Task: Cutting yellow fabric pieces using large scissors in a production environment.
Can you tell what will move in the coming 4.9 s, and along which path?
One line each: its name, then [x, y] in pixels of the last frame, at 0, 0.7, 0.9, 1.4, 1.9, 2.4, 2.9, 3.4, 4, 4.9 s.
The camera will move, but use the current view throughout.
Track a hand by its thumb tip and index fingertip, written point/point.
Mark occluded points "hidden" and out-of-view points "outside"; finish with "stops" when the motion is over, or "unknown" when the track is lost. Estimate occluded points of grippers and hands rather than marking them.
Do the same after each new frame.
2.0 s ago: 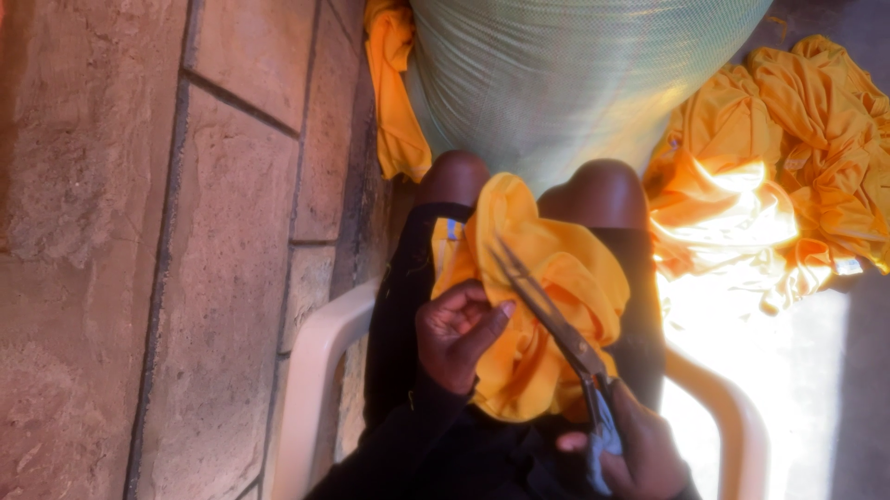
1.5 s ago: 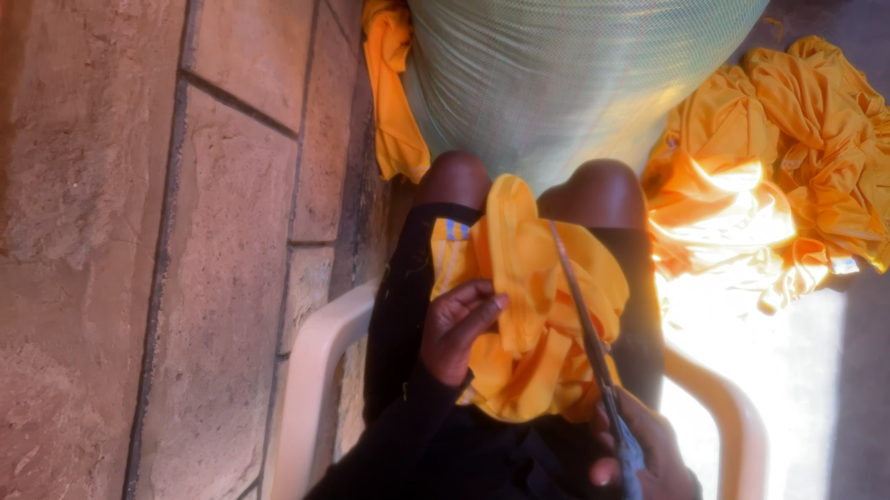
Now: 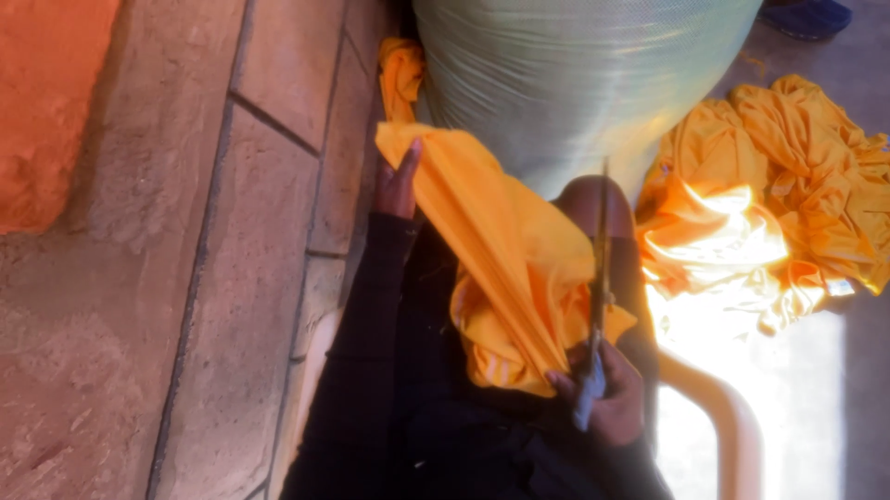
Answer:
large scissors with blue-wrapped handle: [599, 303] [570, 314] [590, 309] [521, 221] [550, 296] [552, 326] [548, 327] [544, 322] [554, 333] [564, 335]
yellow fabric garment: [515, 264] [510, 280] [509, 284] [487, 267] [491, 254] [498, 251] stops
left hand: [416, 146]/[420, 137] [495, 349]/[491, 340] [463, 329]/[464, 316] [432, 240]/[433, 223] [464, 272]/[459, 243] [459, 280]/[451, 241] [458, 282]/[451, 249] [464, 285]/[458, 253] [465, 283]/[458, 253] [478, 287]/[471, 256]
right hand: [545, 376]/[571, 366] [527, 391]/[548, 376] [554, 376]/[563, 362] [507, 274]/[519, 275] [548, 399]/[559, 300] [546, 420]/[587, 373] [542, 422]/[584, 375] [537, 412]/[579, 369] [552, 409]/[580, 362] [566, 415]/[590, 366]

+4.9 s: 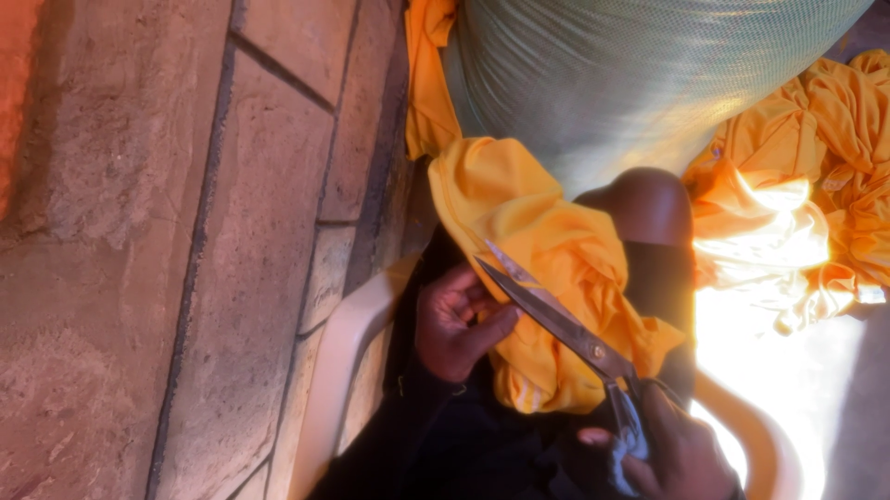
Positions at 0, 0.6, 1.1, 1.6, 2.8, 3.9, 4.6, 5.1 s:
large scissors with blue-wrapped handle: [597, 353] [601, 357] [598, 358] [597, 357] [602, 362] [613, 369] stops
left hand: [518, 310]/[512, 271] [509, 303]/[503, 255] [509, 305]/[503, 255] [517, 311]/[512, 267] [522, 321]/[517, 286] [530, 317]/[529, 279] [532, 315]/[525, 269] [533, 318]/[528, 271]
right hand: [592, 442]/[622, 389] [590, 462]/[625, 405] [589, 461]/[623, 405] [588, 457]/[626, 419] [590, 464]/[629, 425] [600, 469]/[626, 403] stops

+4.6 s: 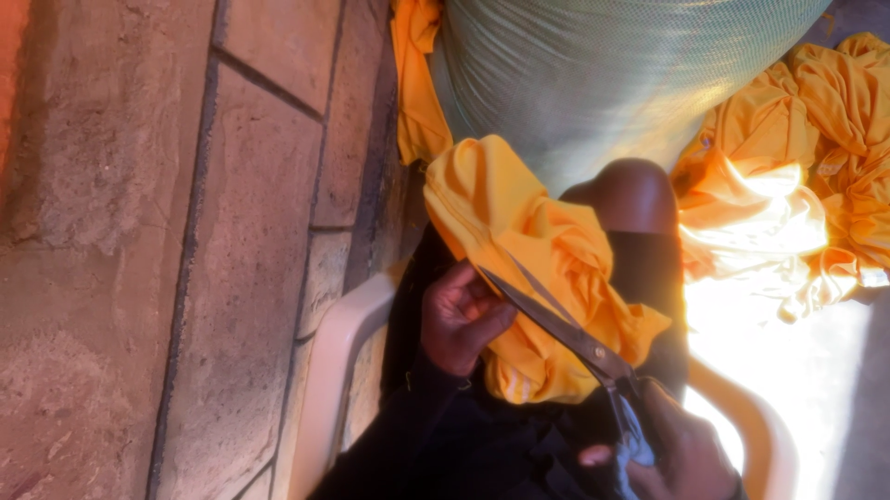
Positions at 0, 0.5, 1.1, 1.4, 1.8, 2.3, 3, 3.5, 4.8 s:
left hand: [514, 306]/[506, 262] [516, 310]/[510, 265] [513, 306]/[510, 269] [515, 313]/[510, 277] [516, 315]/[511, 282] [513, 301]/[516, 268] [522, 313]/[513, 266] [525, 315]/[504, 255] [515, 307]/[504, 258]
right hand: [588, 457]/[614, 395] [593, 459]/[610, 391] [592, 464]/[619, 415] [590, 460]/[614, 396] [586, 458]/[605, 383] [598, 467]/[619, 387] [591, 461]/[615, 399] [588, 457]/[614, 404] [591, 465]/[612, 395]

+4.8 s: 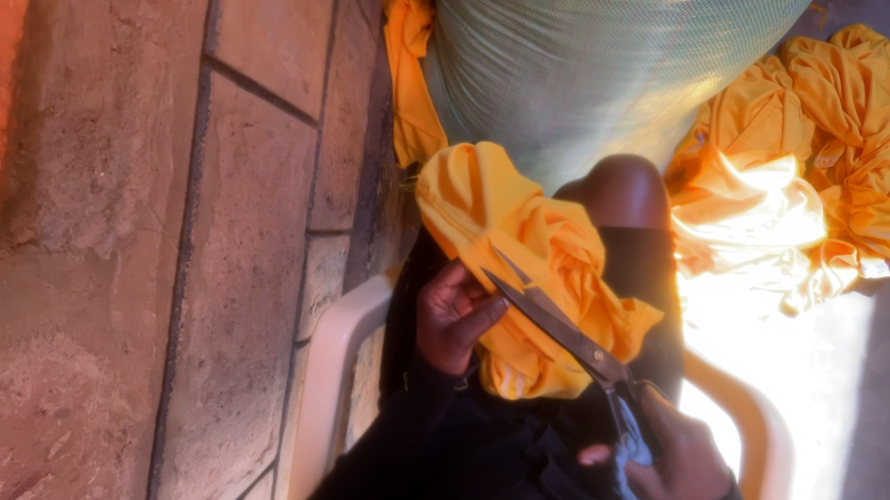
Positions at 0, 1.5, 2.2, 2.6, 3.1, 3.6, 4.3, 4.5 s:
left hand: [507, 303]/[496, 255] [509, 303]/[500, 255] [514, 308]/[493, 253] [510, 306]/[488, 252] [505, 292]/[501, 248] [510, 308]/[496, 271] [512, 309]/[502, 263] [515, 312]/[504, 272]
right hand: [587, 459]/[607, 389] [594, 462]/[617, 383] [587, 451]/[616, 380] [578, 442]/[605, 363] [593, 452]/[619, 381] [584, 452]/[610, 376] [580, 451]/[610, 370] [580, 448]/[611, 389]

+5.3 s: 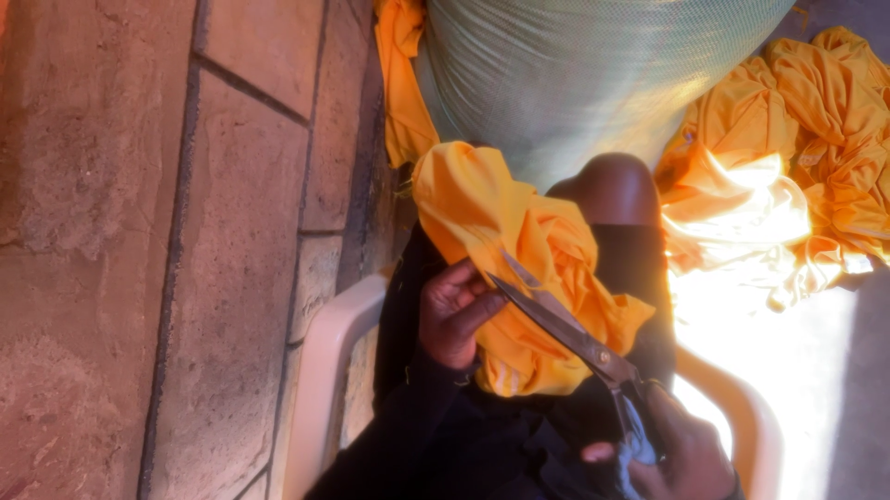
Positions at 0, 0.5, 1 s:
left hand: [505, 297]/[500, 255] [514, 306]/[480, 239] [513, 307]/[473, 231]

